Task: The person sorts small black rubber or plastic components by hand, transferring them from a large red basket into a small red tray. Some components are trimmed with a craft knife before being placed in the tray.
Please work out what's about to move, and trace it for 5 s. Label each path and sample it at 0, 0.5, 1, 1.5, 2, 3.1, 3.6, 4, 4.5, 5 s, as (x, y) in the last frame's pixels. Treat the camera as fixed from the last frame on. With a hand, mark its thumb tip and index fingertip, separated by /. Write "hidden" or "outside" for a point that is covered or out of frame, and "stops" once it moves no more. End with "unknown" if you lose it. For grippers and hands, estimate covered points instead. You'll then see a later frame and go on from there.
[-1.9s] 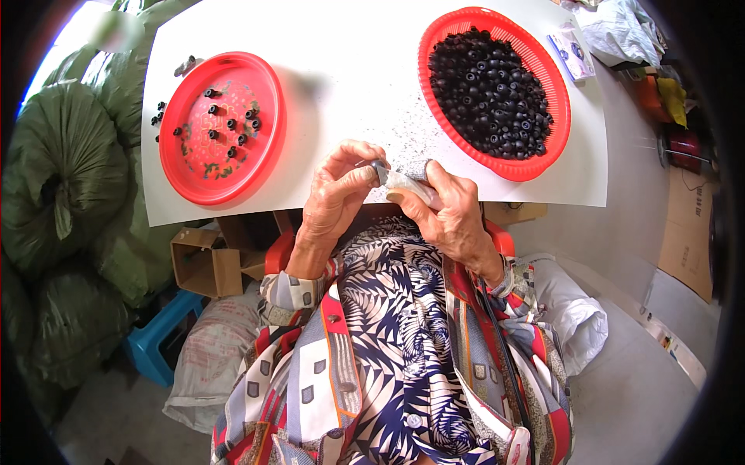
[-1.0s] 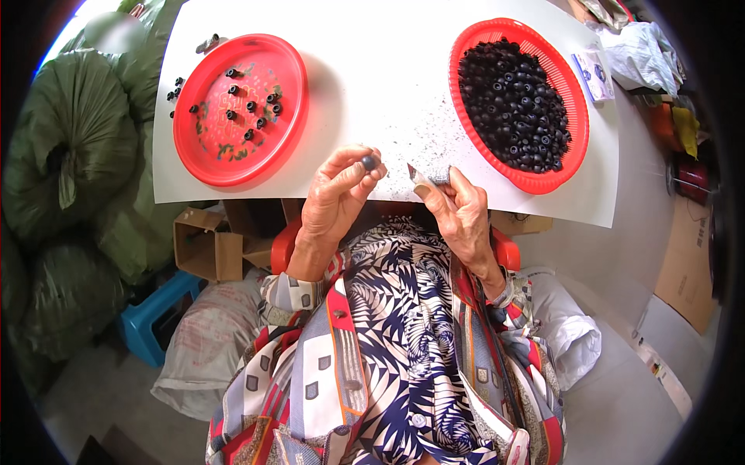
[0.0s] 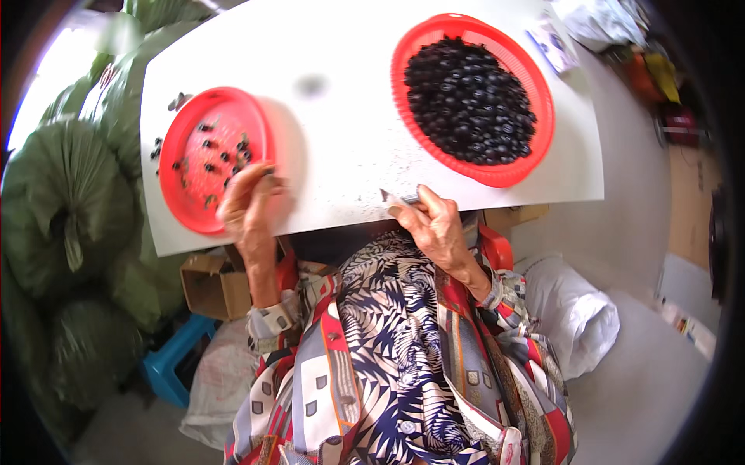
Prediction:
small black rubber cap: (275, 183) (250, 163) (229, 146) stops
small black rubber cap: hidden hidden hidden hidden (405, 130) (358, 186) (356, 188) (360, 191) (361, 193) (356, 195)
left hand: (270, 178)/(269, 168) (304, 112)/(303, 100) (434, 95)/(445, 79) (430, 100)/(447, 85) (395, 142)/(401, 118) (349, 190)/(359, 173) (348, 195)/(350, 175) (351, 200)/(351, 182) (352, 201)/(351, 184) (349, 202)/(346, 186)
right hand: (394, 216)/(404, 211) (392, 207)/(410, 204) (383, 207)/(394, 197) (380, 208)/(384, 196) (389, 205)/(411, 205) (400, 200)/(416, 203) (384, 217)/(415, 210) (379, 220)/(411, 214) (378, 220)/(407, 211) (377, 220)/(404, 212)

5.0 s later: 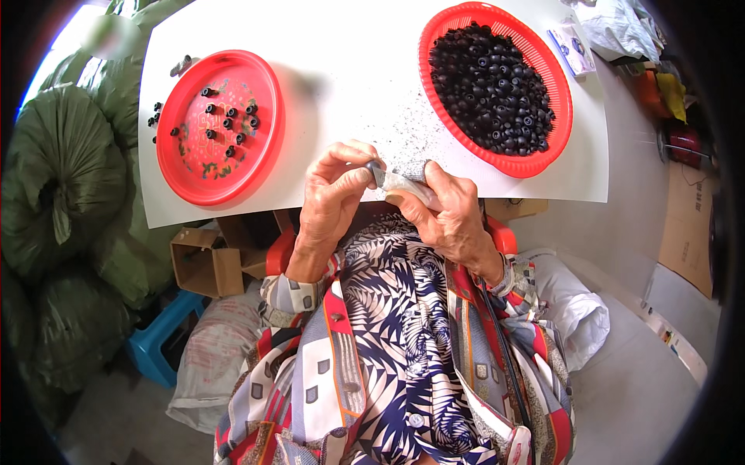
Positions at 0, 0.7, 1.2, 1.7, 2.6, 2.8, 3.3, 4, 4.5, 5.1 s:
craft knife with wrapped handle: (404, 185) (398, 164) (401, 179) (413, 180) (416, 184) (415, 185) (422, 186) (408, 180) (410, 181) (416, 182)
small black rubber cap: (372, 170) (351, 165) (356, 163) (368, 164) (366, 169) (362, 171) (211, 131) (240, 128) stops
small black rubber cap: hidden hidden hidden hidden hidden hidden hidden hidden (457, 88) (393, 152)
left hand: (364, 176)/(362, 159) (341, 171)/(342, 155) (341, 170)/(346, 152) (350, 169)/(360, 154) (353, 164)/(363, 161) (347, 160)/(358, 159) (213, 132)/(210, 129) (459, 70)/(474, 61) (448, 94)/(459, 82) (378, 153)/(389, 139)
right hand: (393, 197)/(421, 191) (394, 168)/(413, 180) (391, 187)/(416, 191) (401, 182)/(425, 190) (409, 188)/(434, 196) (410, 189)/(431, 195) (414, 190)/(430, 192) (398, 183)/(416, 183) (401, 184)/(418, 187) (407, 188)/(422, 185)

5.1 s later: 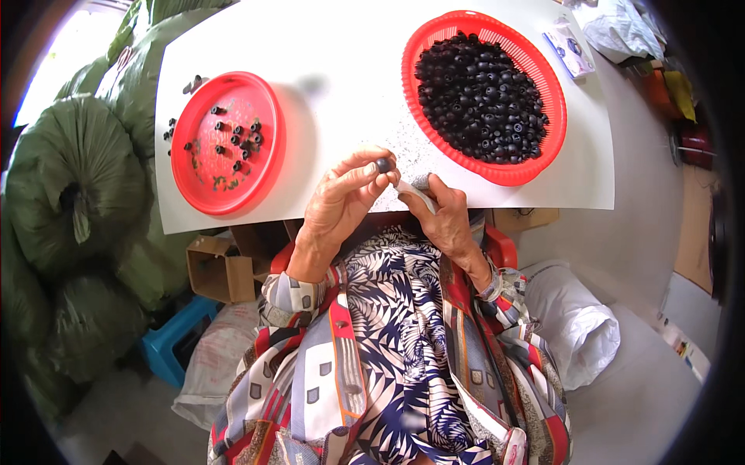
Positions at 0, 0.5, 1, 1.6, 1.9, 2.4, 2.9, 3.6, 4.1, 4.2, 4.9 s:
craft knife with wrapped handle: (412, 193) (414, 193) (420, 194) (405, 199) (406, 199) (404, 199) (400, 198) (395, 183) (403, 191) (399, 194) (392, 201)
small black rubber cap: (383, 165) (377, 177) (375, 174) (379, 180) (379, 182) (376, 183) (372, 183) (353, 190) (357, 183) stops
left hand: (368, 166)/(379, 153) (366, 177)/(377, 167) (368, 179)/(371, 163) (362, 182)/(370, 168) (361, 182)/(370, 170) (362, 185)/(369, 172) (360, 185)/(366, 171) (346, 196)/(348, 187) (344, 189)/(352, 175) stops
right hand: (403, 199)/(419, 196) (410, 205)/(400, 193) (411, 198)/(433, 204) (392, 210)/(422, 205) (391, 212)/(421, 208) (390, 212)/(419, 206) (387, 213)/(417, 206) (389, 186)/(415, 193) (395, 195)/(419, 200) (390, 199)/(415, 201) (382, 221)/(378, 209)

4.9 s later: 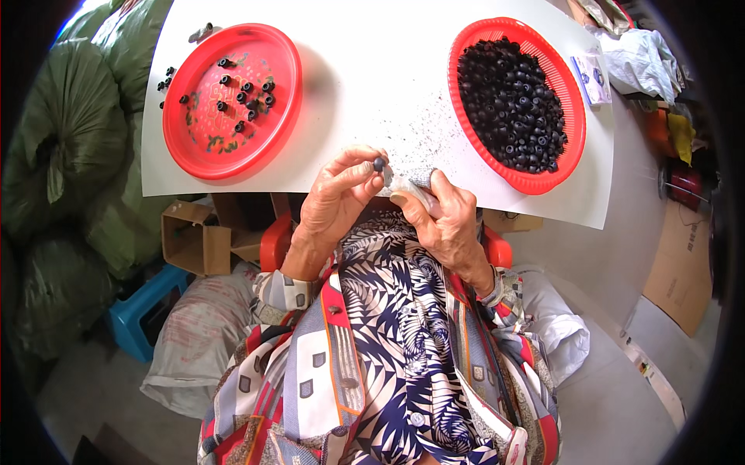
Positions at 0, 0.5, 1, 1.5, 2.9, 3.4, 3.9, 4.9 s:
craft knife with wrapped handle: (410, 188) (406, 187) (401, 189) (399, 190) (393, 196) (393, 198) (400, 172) (430, 180)
small black rubber cap: (380, 164) (375, 165) (375, 170) (372, 169) (367, 180) (365, 184) (353, 230) (370, 185)
left hand: (360, 165)/(370, 152) (361, 165)/(372, 155) (359, 168)/(370, 159) (358, 170)/(366, 159) (351, 177)/(362, 170) (351, 178)/(362, 173) (343, 208)/(350, 204) (367, 183)/(383, 175)
right hand: (395, 207)/(394, 194) (393, 208)/(396, 196) (389, 204)/(405, 195) (386, 203)/(414, 197) (382, 209)/(407, 200) (382, 215)/(410, 203) (393, 191)/(418, 189) (428, 182)/(447, 195)

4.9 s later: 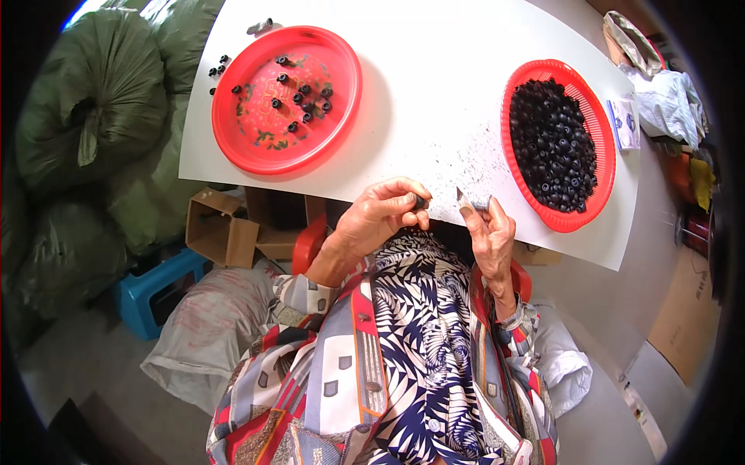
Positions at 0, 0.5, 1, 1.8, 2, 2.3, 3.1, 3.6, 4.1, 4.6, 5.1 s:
craft knife with wrapped handle: (467, 205) (462, 204) (465, 204) (450, 200) (450, 201) (448, 199) (447, 198) (447, 199) (446, 198) (462, 205) (466, 205)
small black rubber cap: (418, 202) (361, 150) (336, 132) (297, 105) stops
small black rubber cap: hidden hidden hidden hidden hidden hidden hidden hidden (525, 149) (464, 178) (446, 185)
left hand: (411, 199)/(427, 194) (351, 143)/(353, 134) (421, 93)/(425, 83) (504, 113)/(522, 107) (506, 114)/(522, 108) (510, 115)/(528, 108) (512, 133)/(528, 128) (511, 135)/(528, 130) (519, 157)/(527, 144) (454, 177)/(468, 168) (438, 187)/(450, 172)
right hand: (465, 206)/(480, 221) (462, 211)/(472, 213) (455, 204)/(467, 207) (438, 207)/(437, 195) (439, 205)/(448, 197) (438, 203)/(456, 204) (435, 207)/(439, 199) (434, 208)/(451, 203) (437, 206)/(455, 204) (449, 205)/(464, 209) (454, 203)/(472, 214)

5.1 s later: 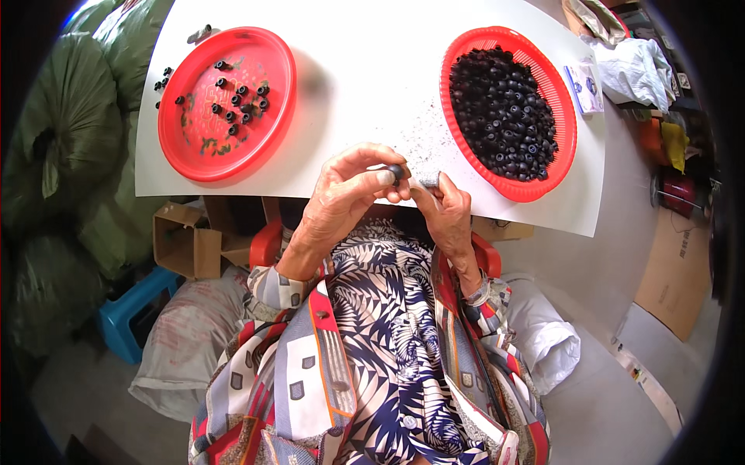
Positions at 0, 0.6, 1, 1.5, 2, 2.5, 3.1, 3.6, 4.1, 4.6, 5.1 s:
craft knife with wrapped handle: (423, 191) (430, 196) (409, 199) (408, 196) (396, 193) (394, 165) (392, 199) (390, 201) (388, 203) (405, 170) (404, 180)
small black rubber cap: (395, 173) (388, 172) (385, 176) (380, 178) (368, 175) (365, 179) (363, 182) (365, 187) (364, 188) (347, 181) (354, 182)
left hand: (385, 176)/(398, 159) (378, 179)/(383, 161) (370, 183)/(377, 165) (368, 185)/(373, 167) (360, 181)/(361, 165) (355, 185)/(360, 171) (346, 182)/(355, 170) (347, 184)/(359, 175) (348, 184)/(357, 177) (336, 183)/(345, 177) (341, 181)/(353, 171)
right hand: (410, 190)/(430, 198) (420, 201)/(444, 208) (395, 212)/(425, 209) (394, 210)/(422, 206) (382, 205)/(407, 201) (393, 169)/(406, 182) (379, 215)/(396, 207) (378, 216)/(403, 209) (377, 217)/(406, 209) (400, 177)/(416, 182) (401, 184)/(416, 192)

